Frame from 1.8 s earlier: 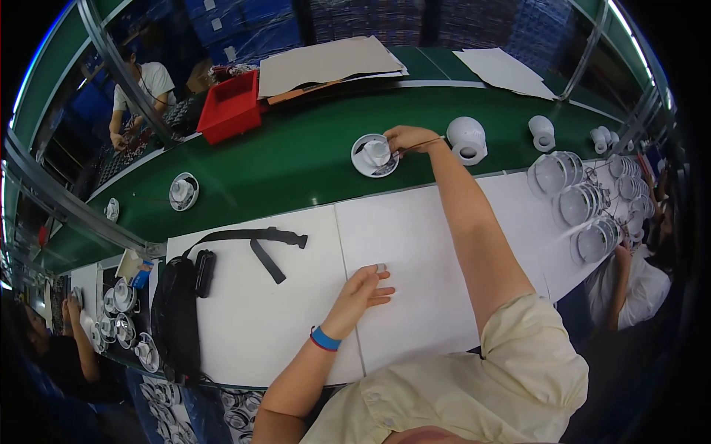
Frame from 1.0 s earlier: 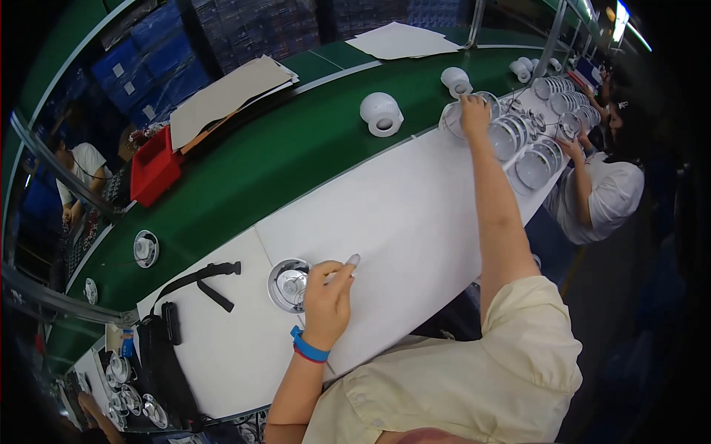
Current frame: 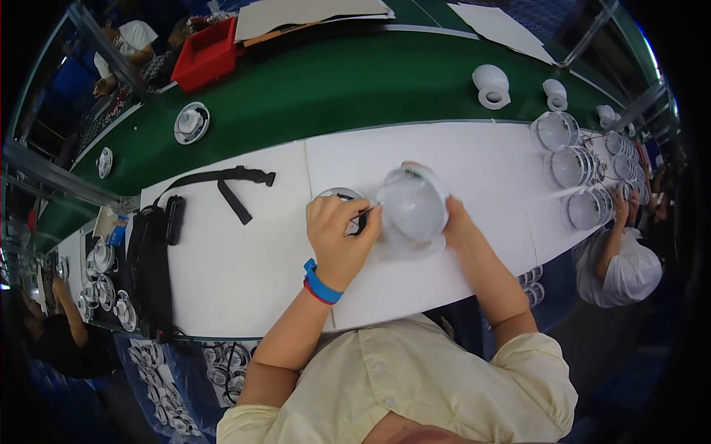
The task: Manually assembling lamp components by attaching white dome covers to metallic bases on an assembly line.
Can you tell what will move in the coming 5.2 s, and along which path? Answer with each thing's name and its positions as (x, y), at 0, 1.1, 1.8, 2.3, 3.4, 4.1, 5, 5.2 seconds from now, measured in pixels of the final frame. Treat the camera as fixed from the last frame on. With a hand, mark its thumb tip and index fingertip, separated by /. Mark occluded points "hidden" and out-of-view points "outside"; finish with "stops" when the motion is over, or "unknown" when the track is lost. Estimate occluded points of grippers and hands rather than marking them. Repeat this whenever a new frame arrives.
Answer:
round metallic lamp base with wires: (342, 203) (342, 203) (345, 220) (346, 209) (390, 61) (443, 59) stops
white dome cover: (412, 208) (394, 245) (402, 225) (377, 210) (387, 79) (442, 74) stops
round metallic lamp base with wires: (191, 122) (191, 122) (191, 122) (191, 122) (191, 122) (273, 149) (325, 202) (325, 202)
white dome cover: hidden hidden hidden hidden hidden hidden (521, 174) (479, 191)
left hand: (377, 210)/(369, 209) (356, 217)/(346, 206) (337, 241)/(333, 204) (367, 249)/(348, 196) (307, 193)/(321, 186) (246, 194)/(234, 176) (339, 219)/(333, 211) (346, 222)/(336, 225)
right hand: (448, 201)/(407, 163) (421, 245)/(393, 193) (405, 251)/(408, 191) (364, 241)/(401, 183) (398, 61)/(422, 62) (300, 145)/(292, 143) (543, 164)/(542, 146) (486, 208)/(498, 169)

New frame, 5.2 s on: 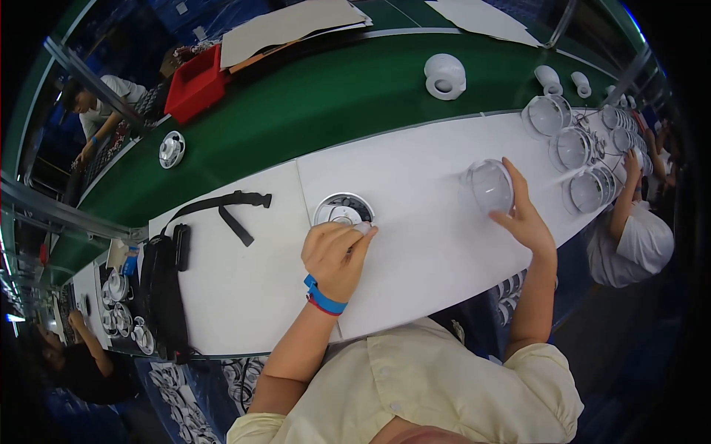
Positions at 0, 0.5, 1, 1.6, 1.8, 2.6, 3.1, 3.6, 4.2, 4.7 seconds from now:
round metallic lamp base with wires: (343, 215) (343, 215) (343, 215) (343, 224) (352, 221) (321, 232) (306, 206) (448, 66) stops
white dome cover: (490, 186) (404, 222) (380, 252) (394, 223) (403, 224) (337, 235) (325, 208) (451, 79) stops
round metallic lamp base with wires: (171, 149) (171, 149) (171, 149) (171, 149) (171, 149) (171, 149) (171, 149) (171, 149) (292, 185) (351, 221)
white dome cover: hidden hidden hidden hidden hidden hidden hidden hidden (535, 101) (544, 115)
left hand: (370, 229)/(362, 233) (364, 228)/(357, 224) (371, 231)/(367, 227) (330, 243)/(310, 210) (343, 247)/(328, 208) (317, 222)/(343, 195) (300, 203)/(335, 201) (333, 225)/(338, 212) (277, 219)/(251, 192) (385, 236)/(389, 223)
right hand: (499, 201)/(506, 161) (445, 206)/(409, 180) (412, 257)/(379, 207) (400, 240)/(402, 187) (407, 246)/(417, 188) (369, 246)/(382, 199) (351, 173)/(356, 157) (331, 64)/(354, 43) (314, 184)/(305, 176) (540, 109)/(545, 91)

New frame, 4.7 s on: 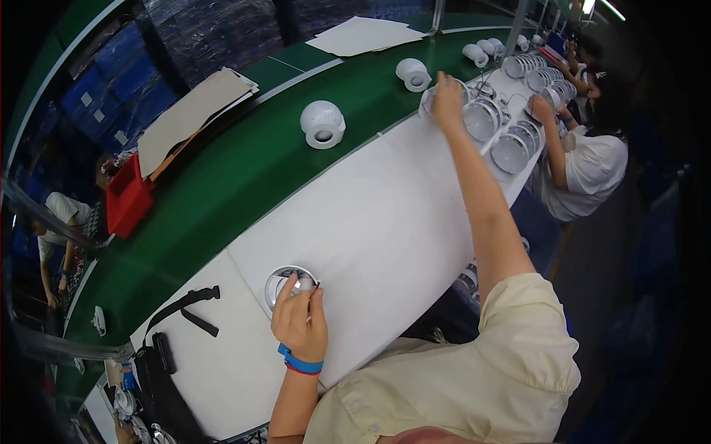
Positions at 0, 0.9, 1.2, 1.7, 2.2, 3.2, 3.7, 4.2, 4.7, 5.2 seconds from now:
round metallic lamp base with wires: (290, 287) (290, 287) (290, 287) (290, 287) (290, 287) (287, 285) (275, 309) (269, 178) (317, 115) (317, 115)
white dome cover: (435, 104) (331, 210) (294, 291) (297, 309) (313, 304) (298, 286) (290, 305) (283, 191) (318, 132) (318, 132)
round metallic lamp base with wires: (99, 321) (99, 321) (99, 321) (99, 321) (99, 321) (99, 321) (99, 321) (99, 321) (99, 321) (146, 282)
left hand: (316, 293)/(311, 283) (305, 287)/(297, 290) (296, 288)/(288, 290) (298, 291)/(292, 292) (282, 299)/(268, 295) (313, 304)/(279, 278) (251, 306)/(274, 276) (238, 286)/(260, 274) (231, 298)/(228, 287) (186, 322)/(178, 313)
right hand: (433, 98)/(432, 79) (357, 211)/(345, 169) (347, 263)/(304, 239) (336, 301)/(303, 262) (339, 295)/(315, 257) (309, 308)/(316, 248) (302, 329)/(298, 270) (272, 177)/(285, 164) (175, 211)/(182, 181) (180, 262)/(176, 258)

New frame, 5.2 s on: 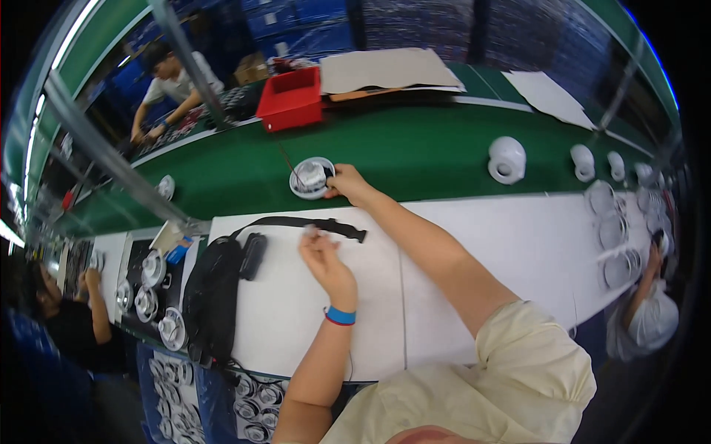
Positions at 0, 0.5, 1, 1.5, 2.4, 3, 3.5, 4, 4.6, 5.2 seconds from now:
round metallic lamp base with wires: (312, 178) (423, 259) (423, 259) (423, 259) (423, 259) (423, 259) (416, 273) (418, 263) (421, 264) (398, 266)
white dome cover: hidden hidden (575, 260) (526, 230) (462, 293) (462, 297) (478, 272) (476, 268) (448, 267) (422, 275)
left hand: (323, 241)/(315, 227) (430, 275)/(419, 241) (448, 269)/(450, 265) (450, 268)/(449, 269) (450, 269)/(453, 264) (452, 272)/(453, 269) (402, 279)/(401, 252) (419, 284)/(416, 253) (442, 288)/(438, 249) (390, 251)/(421, 249)
right hand: (328, 184)/(324, 177) (470, 257)/(471, 229) (598, 262)/(602, 247) (542, 239)/(541, 210) (493, 291)/(458, 252) (491, 292)/(457, 256) (479, 286)/(477, 240) (469, 292)/(481, 240) (446, 286)/(470, 238) (432, 257)/(432, 236)

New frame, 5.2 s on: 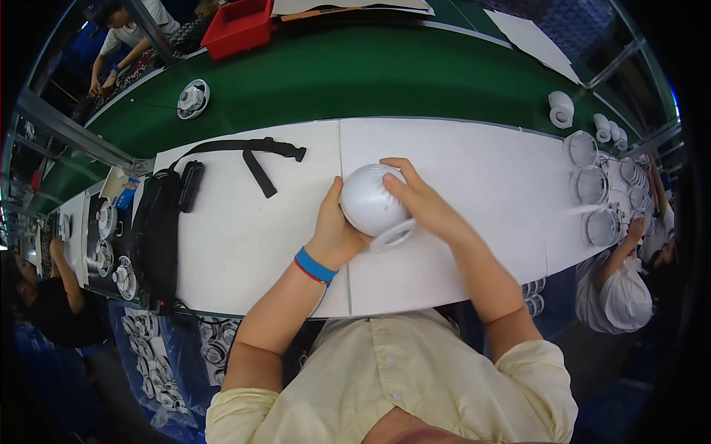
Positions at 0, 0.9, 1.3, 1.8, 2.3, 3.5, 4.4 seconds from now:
round metallic lamp base with wires: (353, 194) (529, 75) stops
white dome cover: (380, 204) (532, 88) stops
round metallic lamp base with wires: (193, 99) (193, 99) (217, 87) (300, 151) (363, 181) stops
white dome cover: hidden hidden hidden hidden hidden (453, 168) (417, 215)
left hand: (336, 177)/(373, 174) (359, 175)/(369, 176) (292, 160)/(289, 151) (249, 167)/(246, 134) (393, 196)/(401, 178) (388, 183)/(385, 183) (390, 187)/(391, 183)
right hand: (383, 184)/(386, 160) (438, 53)/(461, 55) (241, 92)/(256, 74) (311, 151)/(301, 144) (574, 159)/(579, 151) (493, 160)/(459, 144) (440, 214)/(403, 168)

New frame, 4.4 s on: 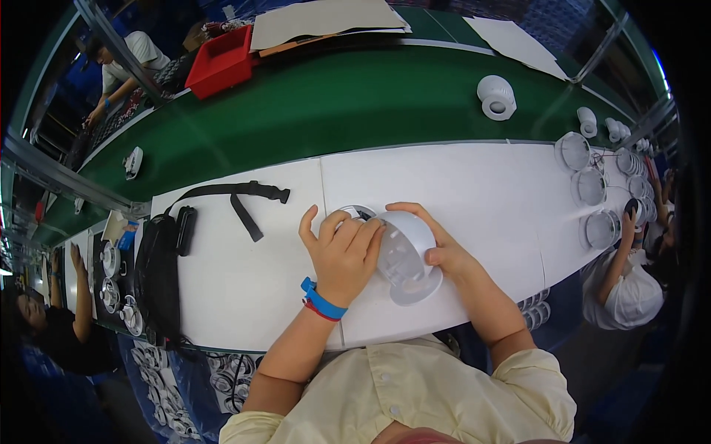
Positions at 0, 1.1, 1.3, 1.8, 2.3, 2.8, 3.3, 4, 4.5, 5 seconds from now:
round metallic lamp base with wires: (355, 215) (360, 230) (343, 218) (343, 235) (336, 222) (365, 129) (425, 80) stops
white dome cover: (408, 253) (412, 238) (383, 236) (373, 239) (363, 229) (380, 145) (423, 95) stops
round metallic lamp base with wires: (133, 162) (133, 162) (133, 162) (133, 162) (133, 162) (133, 162) (133, 162) (198, 160) (330, 247) (330, 247)
white dome cover: hidden hidden hidden hidden hidden hidden hidden hidden (616, 245) (595, 228)
left hand: (377, 228)/(376, 225) (345, 254)/(346, 224) (360, 248)/(341, 208) (349, 251)/(345, 206) (310, 212)/(348, 206) (301, 202)/(320, 199) (327, 218)/(333, 209) (191, 224)/(202, 203) (307, 279)/(307, 239) (316, 226)/(320, 202)
right hand: (427, 257)/(391, 205) (403, 272)/(420, 210) (362, 272)/(407, 212) (358, 274)/(389, 211) (351, 216)/(359, 197) (370, 128)/(378, 117) (404, 61)/(434, 57) (232, 162)/(227, 153) (352, 243)/(343, 197) (602, 224)/(605, 214)

